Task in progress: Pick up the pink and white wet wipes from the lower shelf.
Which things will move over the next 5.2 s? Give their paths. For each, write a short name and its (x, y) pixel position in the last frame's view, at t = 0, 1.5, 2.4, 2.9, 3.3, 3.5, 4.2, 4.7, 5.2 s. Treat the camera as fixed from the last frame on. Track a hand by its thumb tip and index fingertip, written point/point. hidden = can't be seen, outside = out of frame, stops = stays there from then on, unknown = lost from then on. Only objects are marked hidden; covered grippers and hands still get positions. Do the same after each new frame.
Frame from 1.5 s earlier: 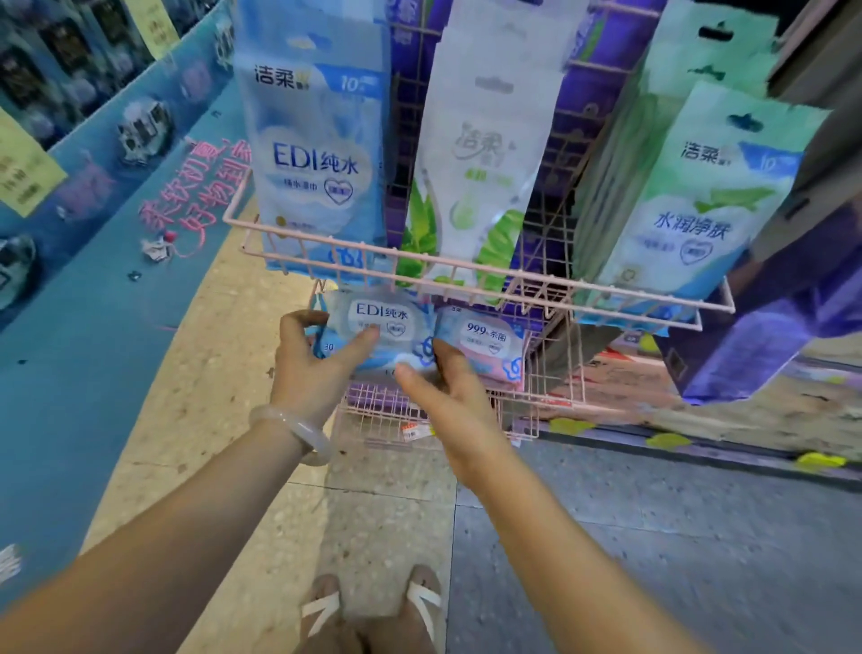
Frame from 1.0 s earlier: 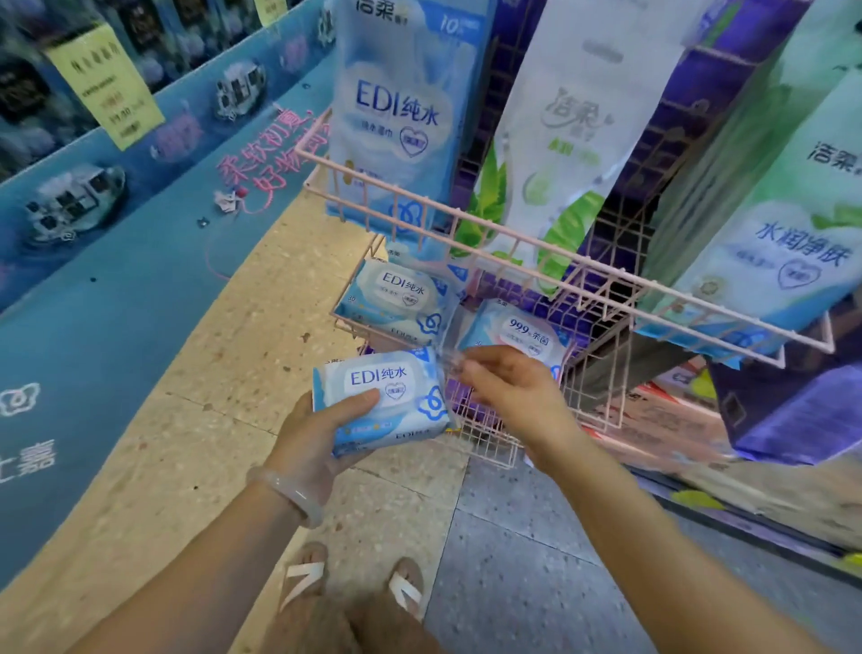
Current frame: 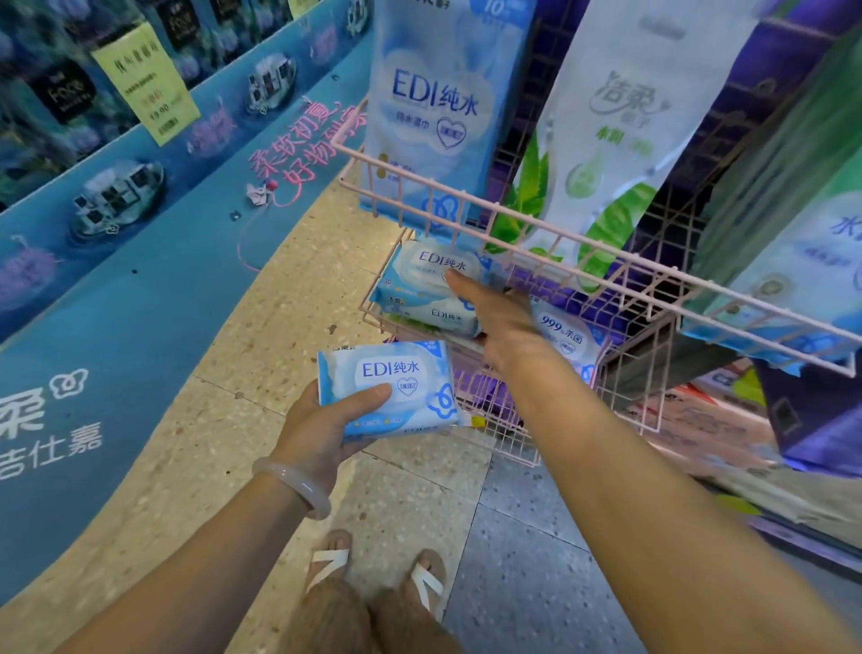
blue EDI wet wipes pack: (388, 387) (469, 417) (440, 396) (571, 328) (568, 346) (557, 353) (595, 358) stops
blue EDI wet wipes pack: (431, 283) (598, 307) stops
pink and white 99.9% wet wipes pack: (566, 340) (540, 342) (529, 314) (725, 432) (725, 441) (683, 424) (575, 393) (343, 377) (336, 373)
white wipes pouch with green leaves: hidden (435, 310) (435, 310) (435, 310) (435, 310) (435, 310) (435, 310) (428, 310) (452, 291)
left hand: (388, 388)/(375, 366) (470, 420)/(453, 391) (438, 399)/(426, 371) (579, 313)/(532, 298) (549, 324)/(520, 321) (542, 335)/(504, 330) (564, 346)/(541, 355) (330, 371)/(333, 367) (324, 362)/(324, 353)
right hand: (443, 271)/(482, 283) (519, 334)/(587, 338) (544, 301)/(549, 301) (744, 434)/(728, 406) (757, 448)/(731, 417) (708, 431)/(704, 401) (594, 398)/(600, 369) (450, 316)/(483, 296) (465, 300)/(491, 308)

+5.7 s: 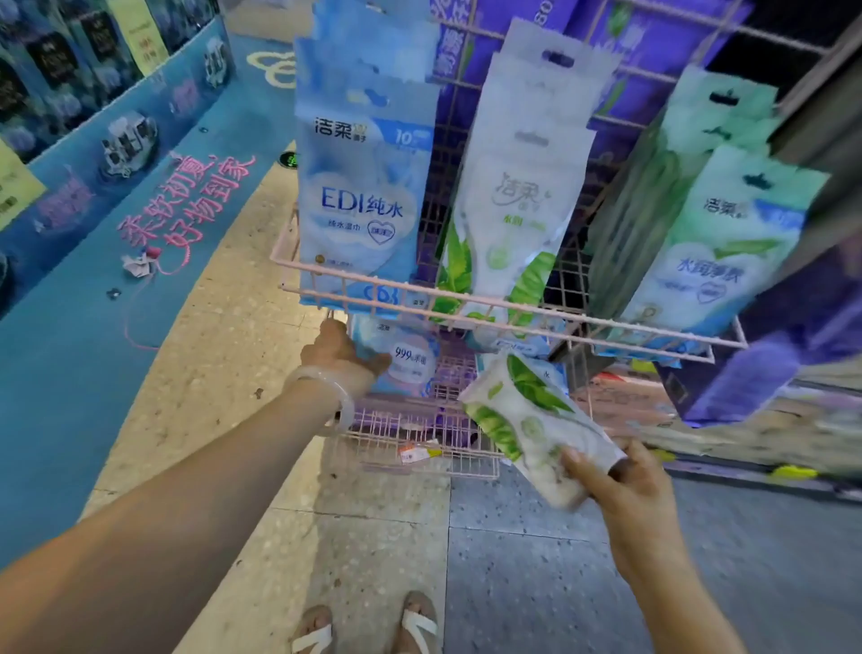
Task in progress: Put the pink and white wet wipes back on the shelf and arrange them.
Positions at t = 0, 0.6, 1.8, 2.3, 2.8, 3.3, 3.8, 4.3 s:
pink and white 99.9% wet wipes pack: (395, 357) hidden (485, 308) (485, 308) (485, 308) (485, 308) (485, 308) (375, 360)
white wipes pouch with green leaves: (539, 425) (602, 222) (536, 199) (545, 213) (550, 223) (549, 231) (535, 258) (535, 258)
bunch of white leaf-print wipes pouches: (512, 202) (512, 202) (537, 138) (546, 139) (556, 150) (552, 158) (548, 170) (548, 170)
left hand: (388, 351)/(351, 339) (581, 252)/(562, 219) (544, 257)/(524, 171) (559, 270)/(528, 165) (564, 264)/(543, 151) (584, 252)/(489, 140) (482, 373)/(486, 341) (344, 378)/(331, 342)
right hand: (560, 457)/(575, 444) (674, 129)/outside (606, 99)/(548, 123) (601, 113)/(551, 130) (612, 114)/(575, 119) (570, 137)/(578, 133) (508, 378)/(516, 360) (429, 391)/(434, 373)

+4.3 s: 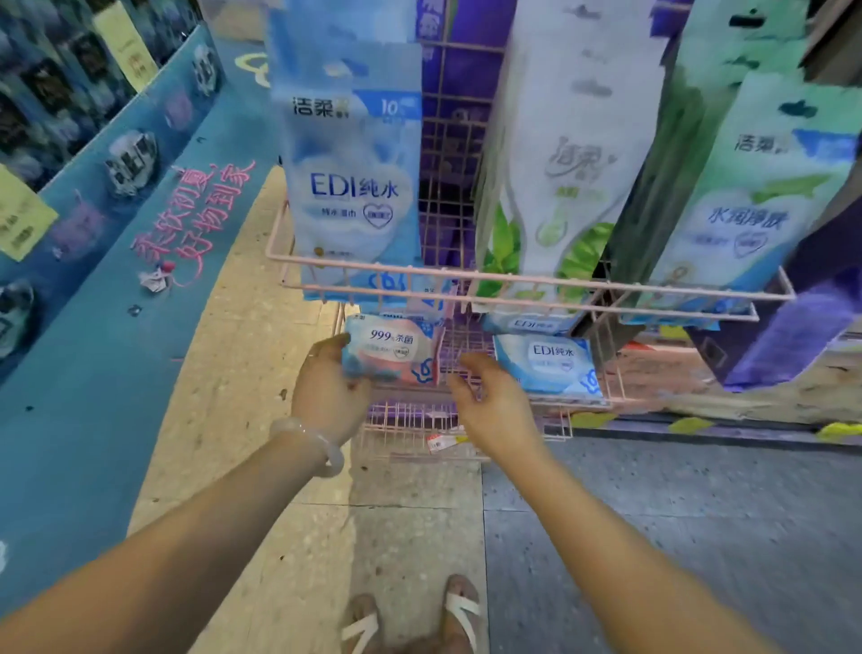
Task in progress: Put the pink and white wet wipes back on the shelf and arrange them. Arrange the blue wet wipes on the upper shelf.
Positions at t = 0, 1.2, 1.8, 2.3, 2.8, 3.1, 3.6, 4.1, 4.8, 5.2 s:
blue EDI wet wipes pack: (532, 321) (532, 321) (532, 321) (532, 321) (544, 312) (546, 310) (543, 318) stops
left hand: (362, 370)/(346, 334) (368, 319)/(367, 284) (522, 373)/(513, 334) (511, 343)/(500, 331) (487, 310)/(478, 288) (503, 313)/(487, 308) (420, 361)/(387, 330) (454, 361)/(412, 284) (422, 453)/(390, 379) (460, 338)/(424, 198)
right hand: (450, 375)/(454, 357) (426, 316)/(428, 314) (578, 372)/(595, 350) (585, 352)/(583, 351) (569, 322)/(572, 312) (571, 331)/(573, 320) (528, 399)/(548, 344) (499, 368)/(534, 299) (509, 478)/(532, 425) (579, 319)/(680, 232)

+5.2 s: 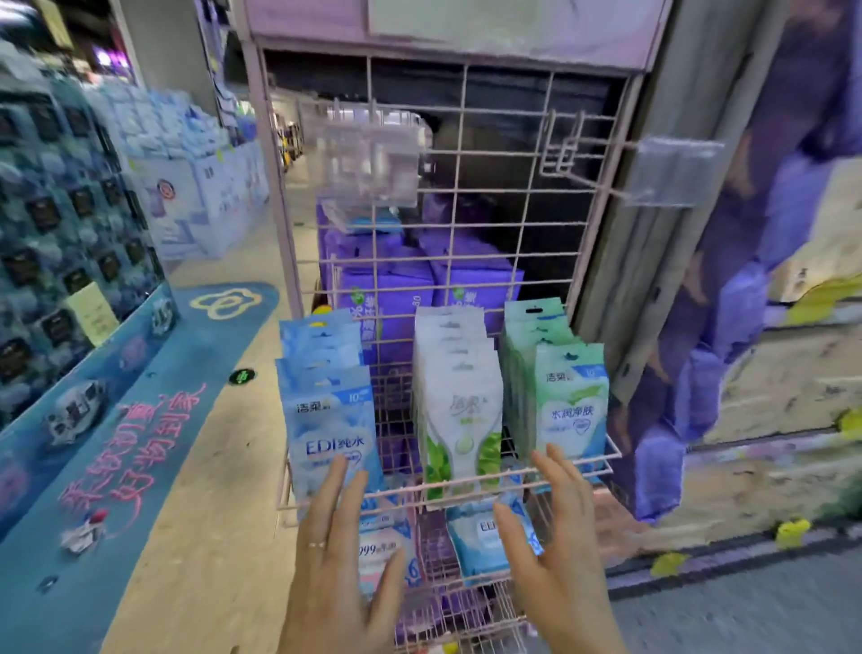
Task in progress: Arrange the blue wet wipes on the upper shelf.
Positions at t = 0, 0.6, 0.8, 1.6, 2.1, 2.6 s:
left hand: (418, 545)/(382, 463) (401, 522)/(340, 474) (372, 451)/(245, 414) (348, 404)/(328, 372) (355, 416)/(340, 374) (335, 389)/(315, 337)
right hand: (491, 510)/(520, 452) (530, 431)/(605, 372) (514, 430)/(602, 375) (369, 358)/(324, 382) (360, 359)/(316, 386) (336, 343)/(331, 341)

